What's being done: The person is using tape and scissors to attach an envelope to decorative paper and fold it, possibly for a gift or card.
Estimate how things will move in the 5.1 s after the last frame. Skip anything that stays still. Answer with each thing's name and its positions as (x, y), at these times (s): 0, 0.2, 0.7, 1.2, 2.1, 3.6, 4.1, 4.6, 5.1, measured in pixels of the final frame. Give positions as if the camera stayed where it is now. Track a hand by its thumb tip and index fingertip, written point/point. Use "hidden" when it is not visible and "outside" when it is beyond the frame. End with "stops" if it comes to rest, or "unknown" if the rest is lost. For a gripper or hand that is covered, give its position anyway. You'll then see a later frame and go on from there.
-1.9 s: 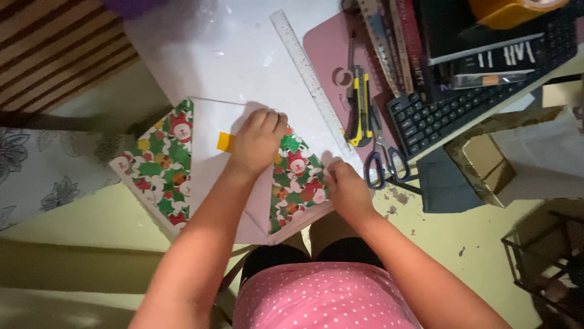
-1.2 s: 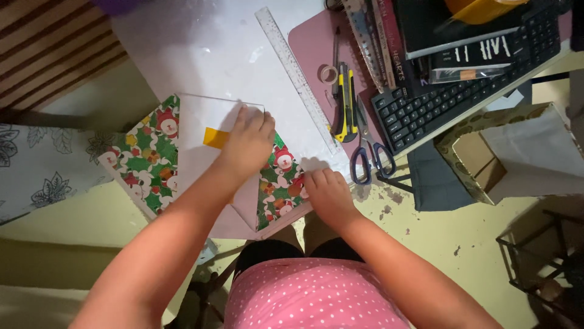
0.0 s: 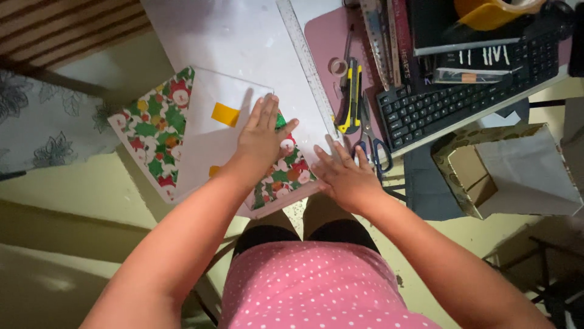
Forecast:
folded Christmas wrapping paper: (214, 142) (219, 140) (207, 146) (203, 153) (204, 159) (221, 162) (226, 155) stops
left hand: (290, 148)/(297, 119) (289, 148)/(295, 118) (277, 145)/(282, 117) (277, 172)/(264, 131) (292, 205)/(288, 194) (260, 229)/(246, 223) (266, 225)/(261, 221) (260, 222)/(254, 220) (260, 216)/(257, 221)
right hand: (321, 188)/(314, 166) (325, 193)/(313, 170) (315, 175)/(309, 170) (303, 181)/(294, 174) (312, 188)/(297, 181) (243, 151)/(237, 152) (266, 148)/(255, 145) (249, 137)/(242, 136) (241, 139)/(236, 138)

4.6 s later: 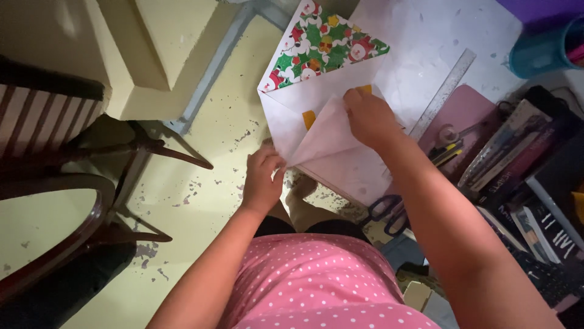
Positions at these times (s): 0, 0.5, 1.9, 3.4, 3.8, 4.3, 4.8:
folded Christmas wrapping paper: (326, 99) (325, 99) (320, 99) (337, 104) stops
left hand: (283, 170)/(282, 164) (286, 166)/(276, 167) (291, 145)/(282, 123) (326, 108)/(324, 104) (332, 112)/(329, 113) (331, 116)/(329, 118) (327, 102)/(327, 92)
right hand: (353, 109)/(350, 102) (345, 104)/(342, 98) (342, 108)/(339, 106) (358, 114)/(359, 107) (405, 145)/(413, 138) (399, 148)/(403, 147) (402, 140)/(406, 138)

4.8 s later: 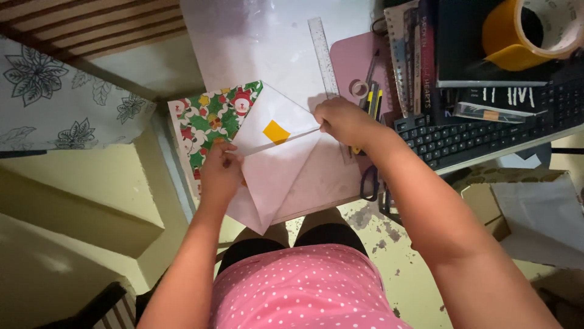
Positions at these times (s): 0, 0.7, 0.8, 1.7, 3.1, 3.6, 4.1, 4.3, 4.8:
left hand: (240, 158)/(235, 150) (242, 156)/(245, 148) (242, 152)/(245, 149) (251, 150)/(247, 138) (255, 222)/(253, 218) (267, 221)/(250, 217) (264, 224)/(249, 218) (259, 224)/(249, 215) (256, 221)/(248, 213)
right hand: (321, 128)/(323, 124) (316, 128)/(323, 120) (317, 129)/(324, 121) (268, 190)/(257, 159) (262, 173)/(240, 152) (253, 161)/(249, 150) (248, 154)/(251, 144) (249, 152)/(251, 143) (249, 149)/(250, 140)

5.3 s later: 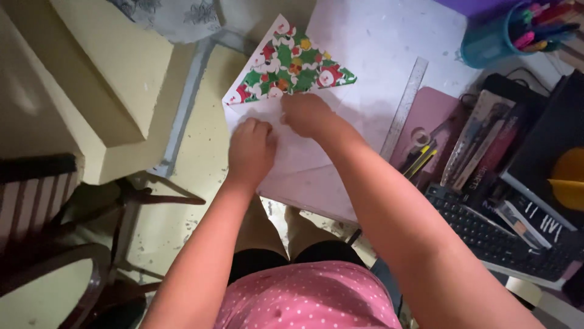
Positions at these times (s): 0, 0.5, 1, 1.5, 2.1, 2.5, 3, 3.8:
folded Christmas wrapping paper: (290, 110) (288, 108) (291, 113) (290, 116) (285, 116) (283, 116) (280, 120) (278, 121)
left hand: (274, 139)/(269, 130) (285, 124)/(279, 118) (284, 124)/(277, 120) (284, 126)/(280, 119) (307, 159)/(299, 123) (304, 159)/(298, 122) (300, 156)/(294, 123) (226, 161)/(205, 133)
right hand: (283, 119)/(290, 113) (290, 116)/(289, 112) (298, 156)/(301, 128) (288, 170)/(296, 135) (319, 183)/(343, 155) (309, 166)/(322, 137) (306, 168)/(312, 138) (303, 172)/(309, 144)

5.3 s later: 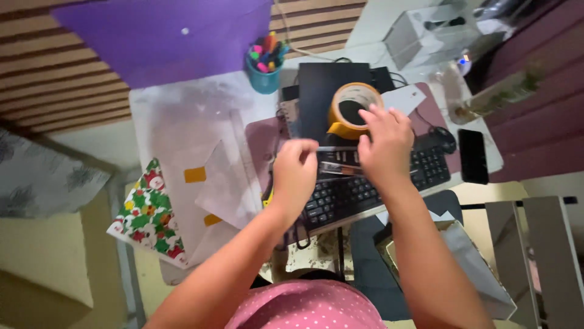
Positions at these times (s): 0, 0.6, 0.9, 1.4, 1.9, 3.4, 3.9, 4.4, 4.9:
roll of yellow-brown tape: (356, 110) (353, 138) (348, 174) (309, 192) (289, 193) (329, 167) (288, 172) (349, 143) (363, 119)
blue-handled scissors: (297, 228) (297, 228) (297, 228) (297, 228) (298, 216) (311, 236) (326, 252) (304, 220) (295, 223)
small cut piece of yellow tape: hidden hidden hidden hidden hidden hidden (250, 159) (301, 108) (319, 126)
left hand: (311, 152)/(313, 147) (318, 136)/(314, 137) (303, 172)/(301, 178) (272, 192)/(271, 195) (239, 193)/(256, 187) (281, 168)/(284, 168) (274, 166)/(254, 155) (326, 129)/(303, 111) (337, 136)/(314, 123)
right hand: (364, 138)/(362, 113) (351, 159)/(355, 140) (342, 180)/(336, 158) (329, 174)/(325, 165) (301, 220)/(310, 204) (303, 243)/(296, 223) (315, 263)/(313, 250) (303, 227)/(306, 216) (292, 228)/(302, 211)

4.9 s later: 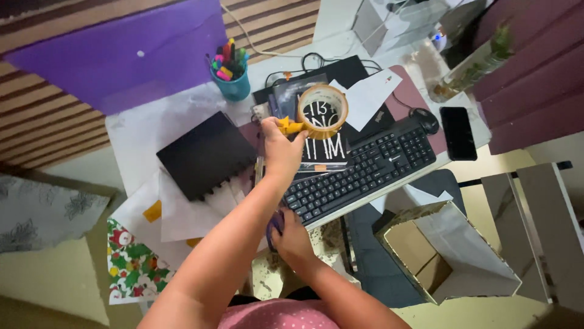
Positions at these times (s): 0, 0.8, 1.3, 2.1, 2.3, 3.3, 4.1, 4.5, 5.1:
folded Christmas wrapping paper: (164, 239) (164, 239) (164, 239) (132, 261) (130, 262) (142, 257) (153, 263) (174, 261) (131, 255)
roll of yellow-brown tape: (322, 111) (311, 117) stops
blue-handled scissors: (274, 224) (264, 219) (234, 217) stops
black disc-bound notebook: (206, 156) (206, 156) (206, 156) (206, 156) (206, 156) (206, 156) (206, 156) (144, 151) (193, 135)
small cut piece of yellow tape: (284, 123) (217, 215) (201, 244) (185, 243) (188, 243) (197, 247) (221, 171) (190, 149) (180, 178)
left hand: (303, 131)/(278, 121) (175, 221)/(205, 217) (177, 247)/(196, 244) (199, 275)/(181, 249) (202, 275)/(176, 250) (184, 253)/(180, 253) (201, 256)/(197, 263) (213, 248)/(211, 253) (187, 217)/(190, 217)
right hand: (273, 229)/(282, 210) (278, 224)/(283, 214) (212, 249)/(215, 250) (205, 256)/(187, 240) (209, 257)/(189, 241) (213, 258)/(200, 244) (224, 214)/(224, 173) (204, 187)/(190, 148) (208, 220)/(182, 180)

